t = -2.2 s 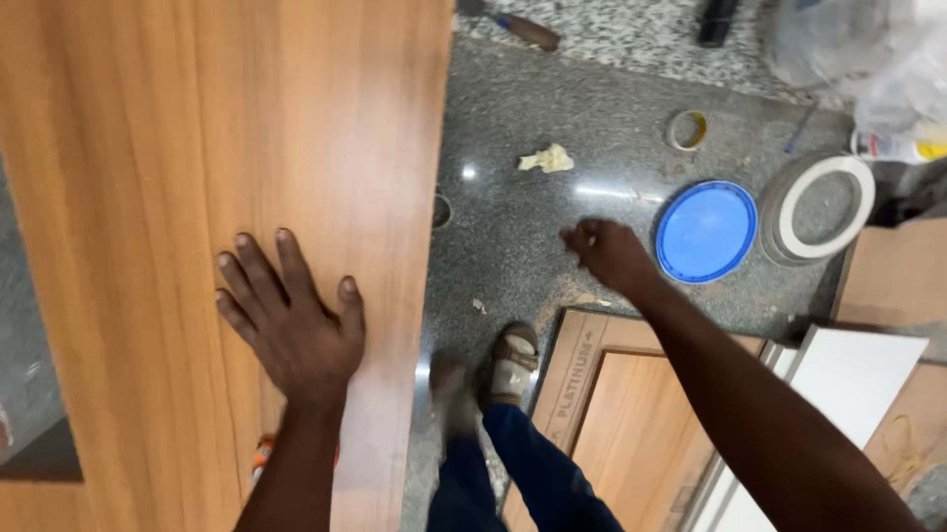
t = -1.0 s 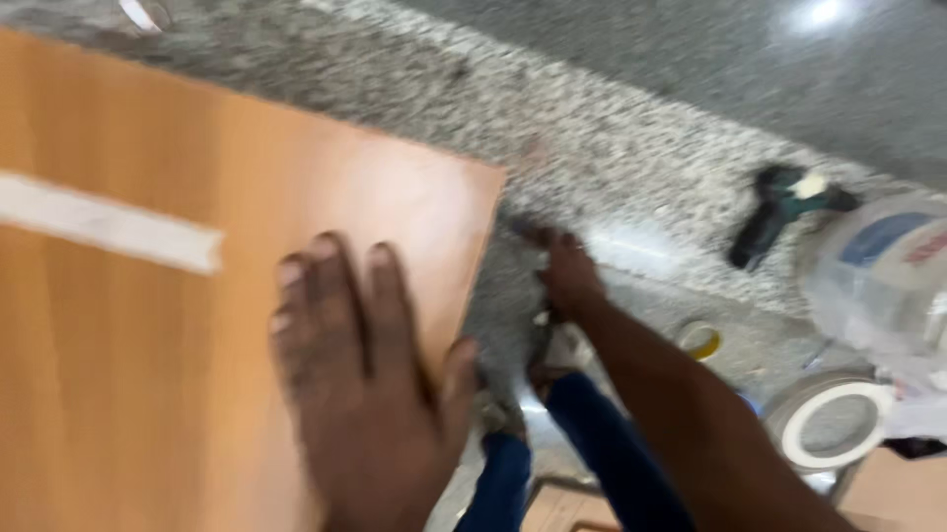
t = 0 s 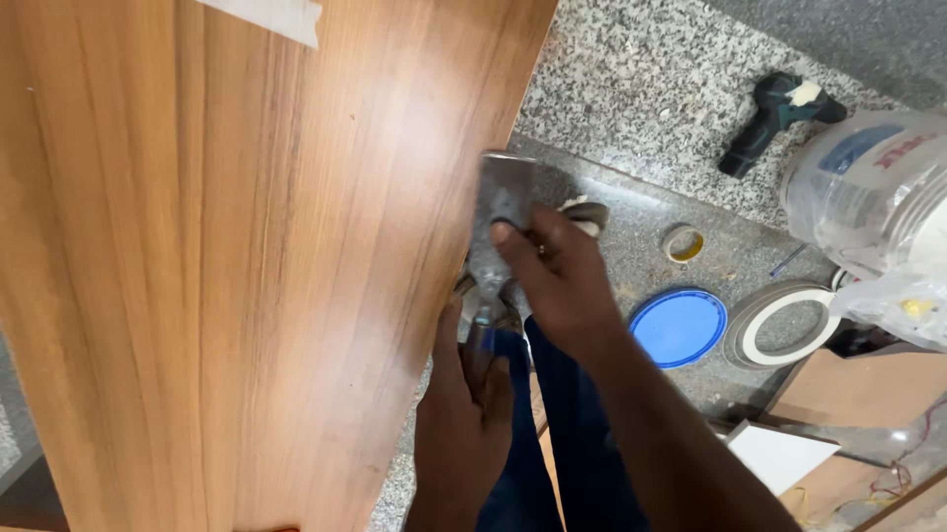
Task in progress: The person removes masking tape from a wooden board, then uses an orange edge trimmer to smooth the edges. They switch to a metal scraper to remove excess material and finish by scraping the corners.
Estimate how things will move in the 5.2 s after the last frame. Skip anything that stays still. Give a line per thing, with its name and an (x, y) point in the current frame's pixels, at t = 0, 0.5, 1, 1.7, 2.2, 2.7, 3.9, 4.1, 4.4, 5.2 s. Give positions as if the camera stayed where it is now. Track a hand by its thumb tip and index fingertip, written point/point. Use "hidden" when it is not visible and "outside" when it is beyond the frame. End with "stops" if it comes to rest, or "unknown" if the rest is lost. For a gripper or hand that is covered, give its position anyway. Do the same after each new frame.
wide metal chisel scraper with wooden handle: (491, 278) (480, 257) (503, 188) (532, 113) (430, 195) (567, 156) outside outside outside outside
left hand: (500, 365)/(466, 311) (479, 358)/(464, 301) (500, 311)/(486, 246) (529, 233)/(511, 156) (452, 306)/(410, 239) (594, 258)/(546, 203) outside/(532, 11) outside outside outside
right hand: (500, 242)/(490, 235) (494, 199)/(472, 205) (521, 132)/(494, 149) (559, 42)/(538, 85) outside (586, 6)/(592, 31) outside outside outside outside

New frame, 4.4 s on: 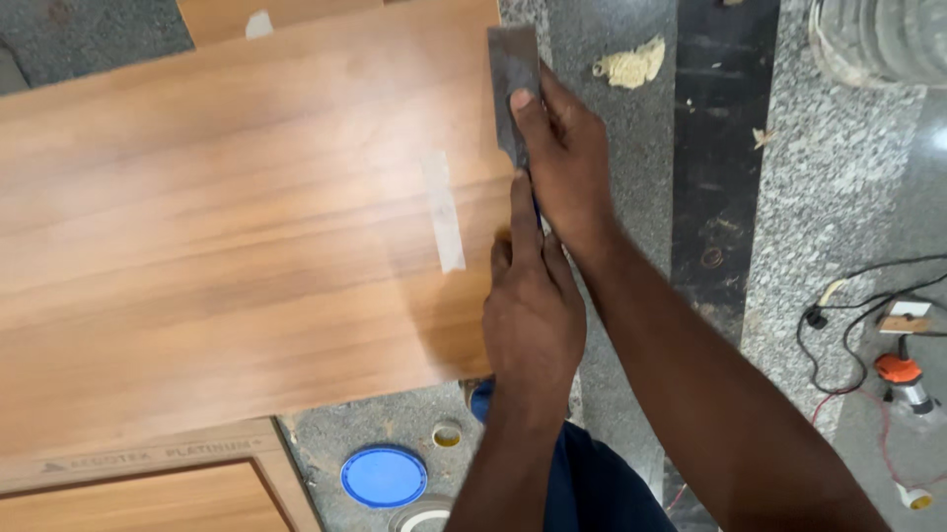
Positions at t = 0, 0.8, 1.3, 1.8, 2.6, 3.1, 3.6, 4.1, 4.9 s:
wide metal chisel scraper with wooden handle: (516, 151) (506, 119) (507, 111) (416, 110) (400, 40) (283, 294) (197, 385) (83, 473) (6, 500)
left hand: (552, 239)/(514, 181) (537, 205)/(502, 143) (545, 181)/(505, 131) (428, 205)/(399, 140) (300, 102)/(338, 25) (290, 367)/(264, 324) (200, 461)/(200, 424) outside/(95, 511) outside
right hand: (518, 100)/(511, 60) (503, 63)/(487, 55) (497, 61)/(484, 79) (467, 3)/outside (490, 7)/(487, 53) (324, 96)/outside (64, 191)/(26, 58) outside outside

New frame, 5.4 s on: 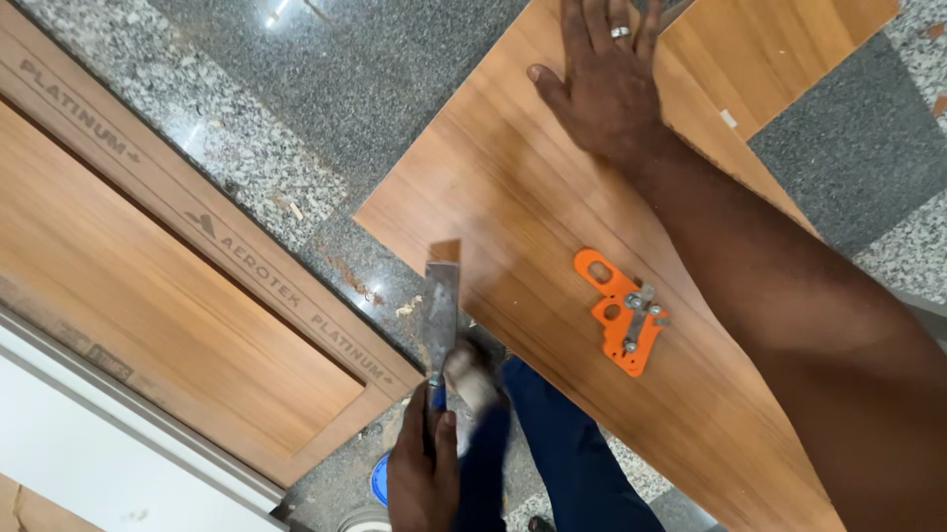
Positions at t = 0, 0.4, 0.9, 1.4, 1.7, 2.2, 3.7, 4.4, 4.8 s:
wide metal chisel scraper with wooden handle: (438, 355) (374, 316) (383, 327) (415, 308) (409, 289) (401, 282) (385, 202) (457, 114) (516, 38)
left hand: (446, 416)/(427, 387) (378, 368)/(359, 339) (397, 384)/(378, 357) (459, 357)/(432, 325) (461, 342)/(432, 311) (440, 343)/(411, 304) (367, 253)/(386, 202) (431, 175)/(445, 127) (482, 110)/(498, 56)
right hand: (531, 75)/outside (420, 186)/(432, 100) (378, 323)/(379, 247) (410, 331)/(399, 273) (401, 311)/(394, 259) (400, 305)/(389, 251) (434, 181)/(476, 137) (450, 176)/(501, 138) (448, 188)/(497, 149)

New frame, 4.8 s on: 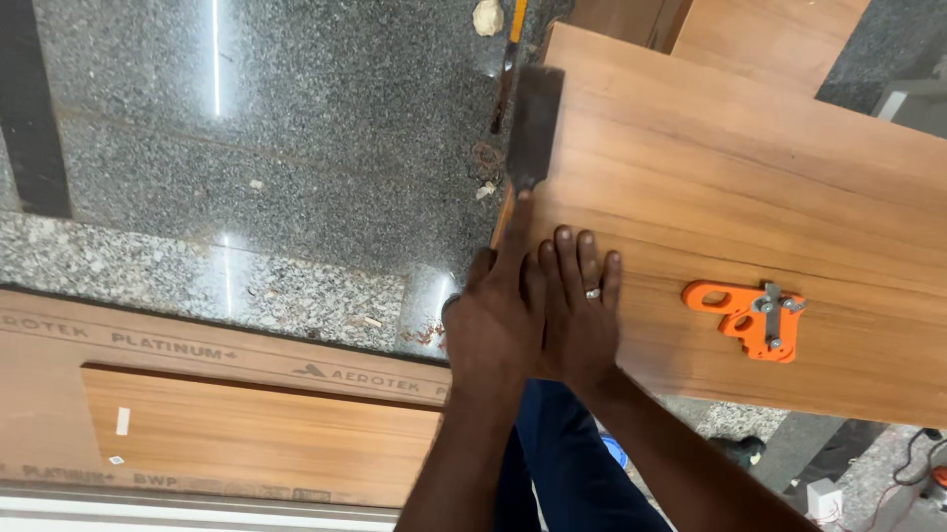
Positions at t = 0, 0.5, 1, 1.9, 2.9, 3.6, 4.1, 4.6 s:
wide metal chisel scraper with wooden handle: (525, 177) (536, 169) (539, 155) (431, 155) outside outside outside (483, 152)
left hand: (533, 264)/(519, 205) (553, 236)/(535, 177) (554, 236)/(534, 173) (435, 232)/(407, 150) outside outside outside (457, 38)/(501, 104)
right hand: (523, 309)/(547, 248) (523, 295)/(545, 244) (522, 296)/(542, 252) (535, 56)/(527, 32) (519, 46)/(632, 47) (672, 63)/(729, 133) (629, 41)/(684, 101) (488, 193)/(484, 156)

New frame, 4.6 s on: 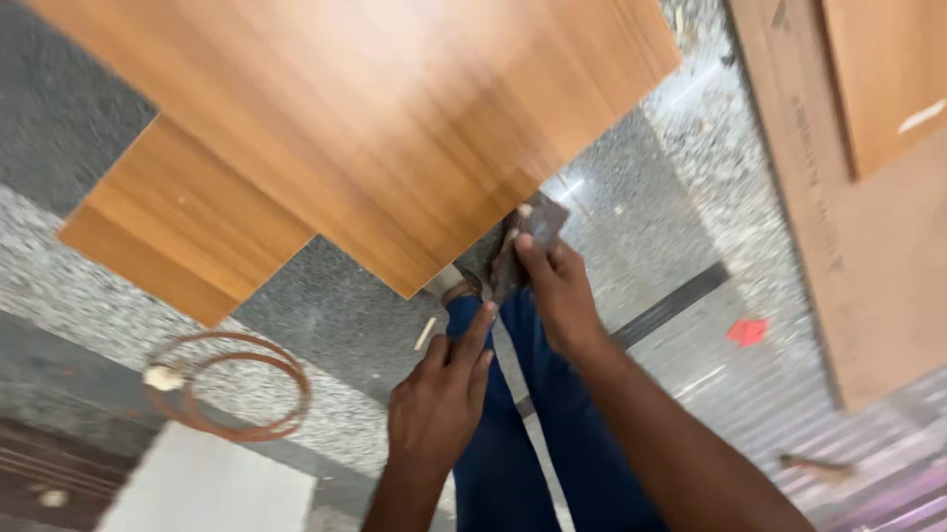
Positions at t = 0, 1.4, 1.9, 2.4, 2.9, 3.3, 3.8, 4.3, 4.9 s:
wide metal chisel scraper with wooden handle: (507, 273) (602, 184) (627, 153) (626, 145) (645, 161) (654, 149) (598, 172) (546, 119) (509, 88)
left hand: (488, 360)/(481, 305) (601, 244)/(603, 192) (618, 232)/(619, 178) (612, 221)/(616, 168) (646, 228)/(654, 174) (658, 218)/(666, 163) (604, 241)/(591, 189) (547, 193)/(528, 153) outside
right hand: (523, 239)/(503, 253) (644, 118)/(622, 119) (650, 98)/(603, 108) (658, 94)/(602, 99) (651, 82)/(672, 43) (665, 62)/(672, 37) (707, 65)/(698, 42) (718, 48)/(694, 43) (506, 144)/(529, 59)

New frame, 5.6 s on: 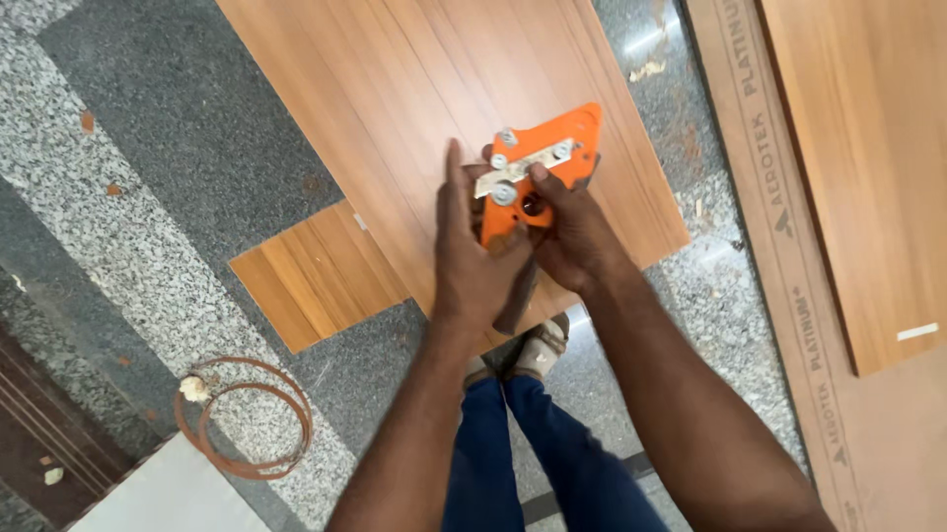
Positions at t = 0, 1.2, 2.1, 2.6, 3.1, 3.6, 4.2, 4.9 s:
orange edge trimmer: (536, 167) outside hidden hidden outside outside outside outside
left hand: (525, 231)/(452, 143) outside outside outside outside outside outside outside
right hand: (536, 166)/(518, 144) outside outside unknown

